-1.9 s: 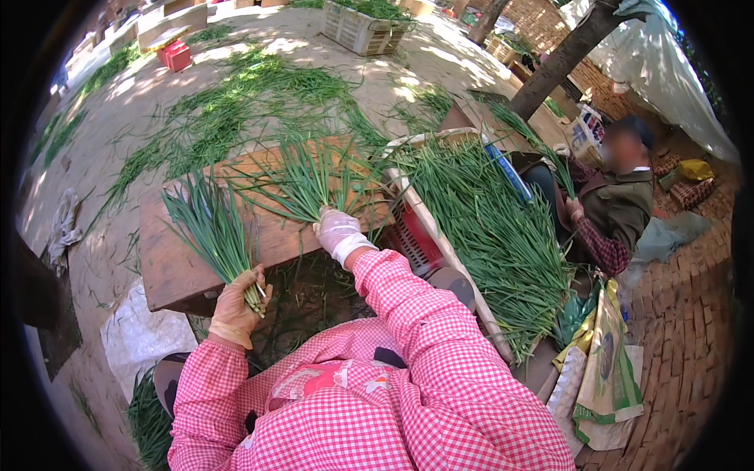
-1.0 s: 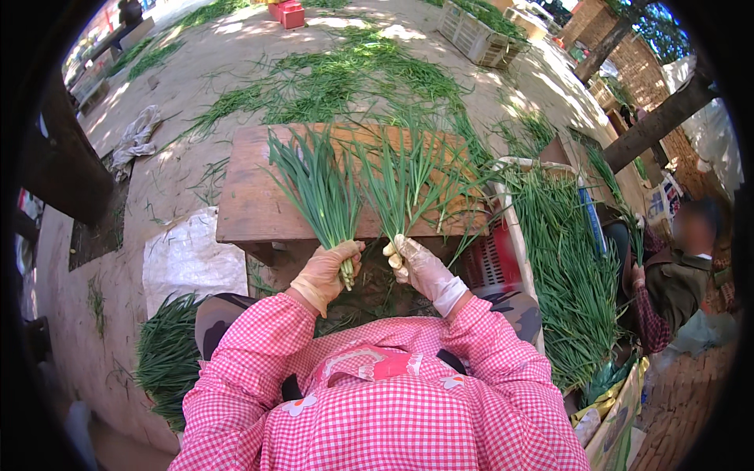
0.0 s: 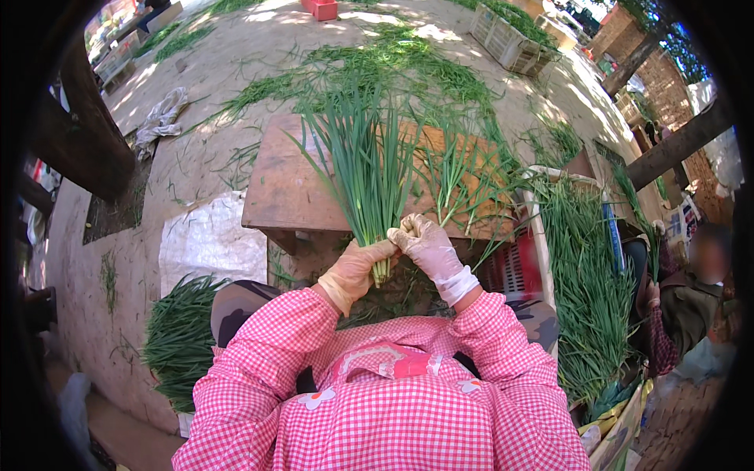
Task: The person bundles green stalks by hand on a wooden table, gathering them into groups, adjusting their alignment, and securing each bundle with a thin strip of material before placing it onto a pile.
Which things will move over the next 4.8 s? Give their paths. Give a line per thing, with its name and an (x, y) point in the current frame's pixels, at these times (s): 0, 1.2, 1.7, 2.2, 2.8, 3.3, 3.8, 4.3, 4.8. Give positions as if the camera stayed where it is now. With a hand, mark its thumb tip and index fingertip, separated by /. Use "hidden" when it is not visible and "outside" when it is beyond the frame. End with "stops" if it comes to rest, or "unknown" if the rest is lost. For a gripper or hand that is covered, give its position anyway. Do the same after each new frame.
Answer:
large bunch of green stalks: (370, 194) (347, 198) (347, 196) (352, 196) (345, 194) (346, 195) (350, 198) (343, 197) (347, 184)
left hand: (389, 244)/(394, 232) (375, 228)/(379, 228) (377, 230)/(381, 230) (378, 237)/(379, 237) (378, 233)/(383, 232) (372, 233)/(377, 232) (380, 238)/(387, 237) (376, 235)/(382, 235) (370, 226)/(371, 229)
right hand: (391, 232)/(401, 237) (444, 197)/(453, 201) (427, 204)/(436, 211) (408, 229)/(422, 236) (432, 222)/(435, 233) (377, 245)/(384, 241) (382, 247)/(386, 245) (376, 266)/(384, 260) (433, 288)/(439, 277)

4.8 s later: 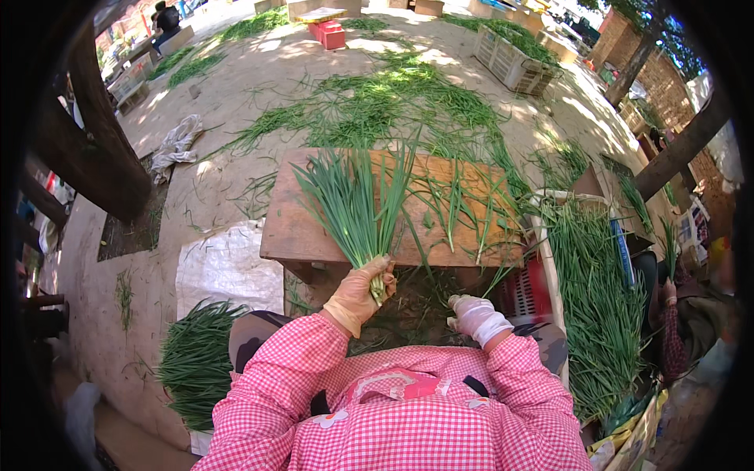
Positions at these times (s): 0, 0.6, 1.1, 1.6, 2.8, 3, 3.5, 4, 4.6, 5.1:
large bunch of green stalks: (360, 218) (374, 214) (338, 224) (353, 222) (367, 223) (368, 223) (371, 230) (364, 223) (352, 219) (350, 223)
left hand: (384, 259)/(384, 261) (400, 272)/(399, 270) (370, 250)/(372, 254) (381, 255)/(382, 257) (389, 266)/(388, 264) (391, 265)/(394, 263) (397, 267)/(399, 264) (388, 259)/(388, 257) (381, 253)/(380, 255) (376, 255)/(377, 253)
right hand: (445, 316)/(451, 305) (409, 242)/(408, 232) (451, 304)/(455, 298) (443, 237)/(451, 238) (469, 251)/(484, 251) (467, 253)/(477, 255) (403, 286)/(410, 279) (413, 279)/(413, 273) (375, 296)/(379, 303) (482, 300)/(494, 299)

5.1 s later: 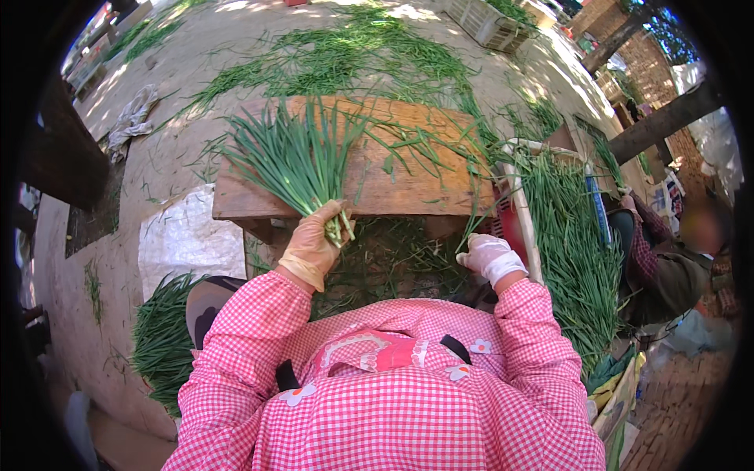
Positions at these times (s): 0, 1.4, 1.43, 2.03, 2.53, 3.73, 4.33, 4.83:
large bunch of green stalks: (306, 171) (334, 169) (335, 169) (342, 176) (341, 169) (355, 150) (361, 154) (360, 154)
left hand: (336, 203)/(337, 201) (360, 222)/(363, 213) (361, 222)/(363, 213) (366, 228)/(369, 216) (368, 228)/(372, 214) (372, 245)/(375, 220) (374, 248)/(374, 229) (374, 249)/(378, 229)
right hand: (454, 250)/(467, 249) (410, 216)/(404, 209) (406, 217)/(397, 210) (392, 220)/(385, 211) (379, 207)/(381, 204) (355, 191)/(359, 166) (353, 203)/(352, 178) (353, 199)/(353, 177)

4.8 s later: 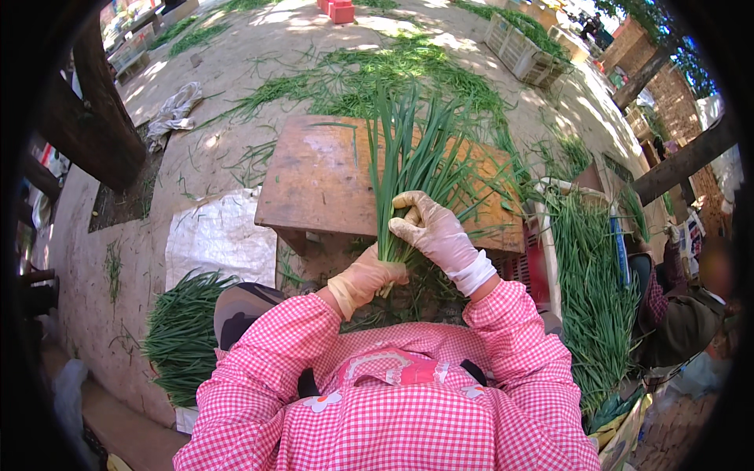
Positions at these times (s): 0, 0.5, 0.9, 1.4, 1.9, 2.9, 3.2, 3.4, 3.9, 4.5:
large bunch of green stalks: (405, 183) (397, 194) (380, 199) (401, 195) (419, 205) (424, 204) (421, 201) (421, 196) (423, 184) (417, 182)
left hand: (410, 273)/(414, 255) (407, 265)/(410, 251) (402, 257)/(404, 243) (407, 270)/(410, 254) (409, 276)/(415, 264) (407, 283)/(414, 266) (409, 279)/(415, 262) (407, 278)/(414, 259) (401, 272)/(405, 250) (403, 272)/(405, 250)
right hand: (397, 225)/(398, 204) (399, 224)/(404, 217) (406, 238)/(402, 228) (410, 225)/(418, 220) (502, 165)/(493, 151) (463, 153)/(460, 152) (458, 159)/(451, 153) (479, 141)/(479, 131) (398, 207)/(415, 214) (408, 205)/(411, 213)

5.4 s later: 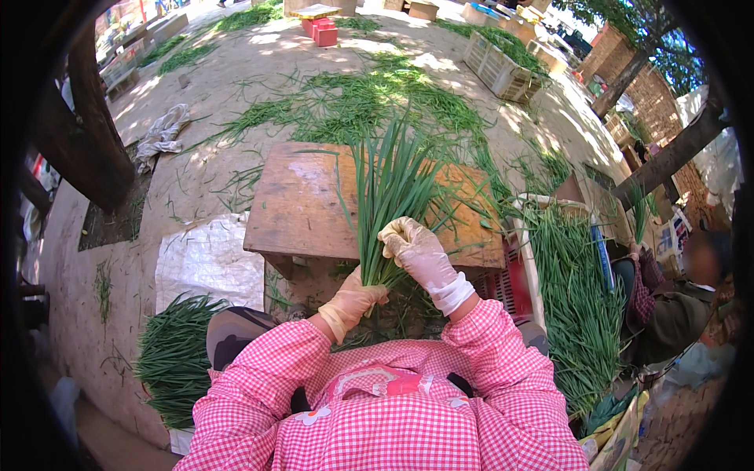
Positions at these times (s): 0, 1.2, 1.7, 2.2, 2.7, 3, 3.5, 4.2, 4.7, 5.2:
large bunch of green stalks: (386, 206) (394, 205) (398, 220) (399, 221) (399, 221) (399, 220) (402, 220) (401, 227) (375, 225) (378, 211)
right hand: (384, 235)/(384, 238) (391, 226)/(391, 222) (411, 201)/(415, 181) (419, 197)/(427, 177) (420, 200)/(435, 183) (418, 206)/(430, 185) (415, 203)/(420, 181) (412, 216)/(416, 208) (469, 184)/(472, 182) (370, 244)/(372, 231)

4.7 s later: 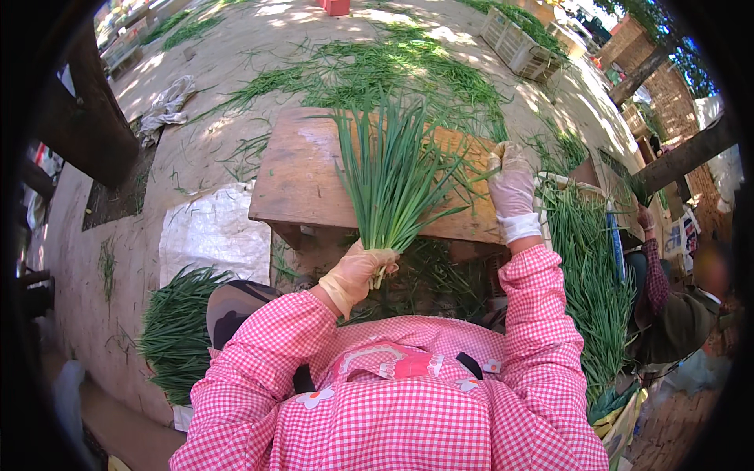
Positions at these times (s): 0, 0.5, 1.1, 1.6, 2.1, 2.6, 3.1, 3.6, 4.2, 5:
large bunch of green stalks: (386, 194) (390, 179) (370, 181) (395, 179) (413, 188) (358, 191) (358, 171) (411, 182) (379, 183) (357, 175)
left hand: (396, 251)/(398, 243) (395, 255)/(396, 240) (388, 240)/(388, 229) (392, 258)/(387, 234) (395, 236)/(391, 235) (375, 227)/(406, 227) (380, 229)/(393, 205) (411, 261)/(415, 238) (399, 235)/(405, 228) (376, 215)/(388, 210)
right hand: (487, 155)/(490, 153) (381, 214)/(383, 200) (481, 249)/(489, 226) (370, 238)/(364, 231) (425, 225)/(400, 231) (391, 239)/(356, 278) (398, 262)/(401, 261) (438, 176)/(446, 166) (480, 156)/(471, 162) (389, 273)/(401, 273)

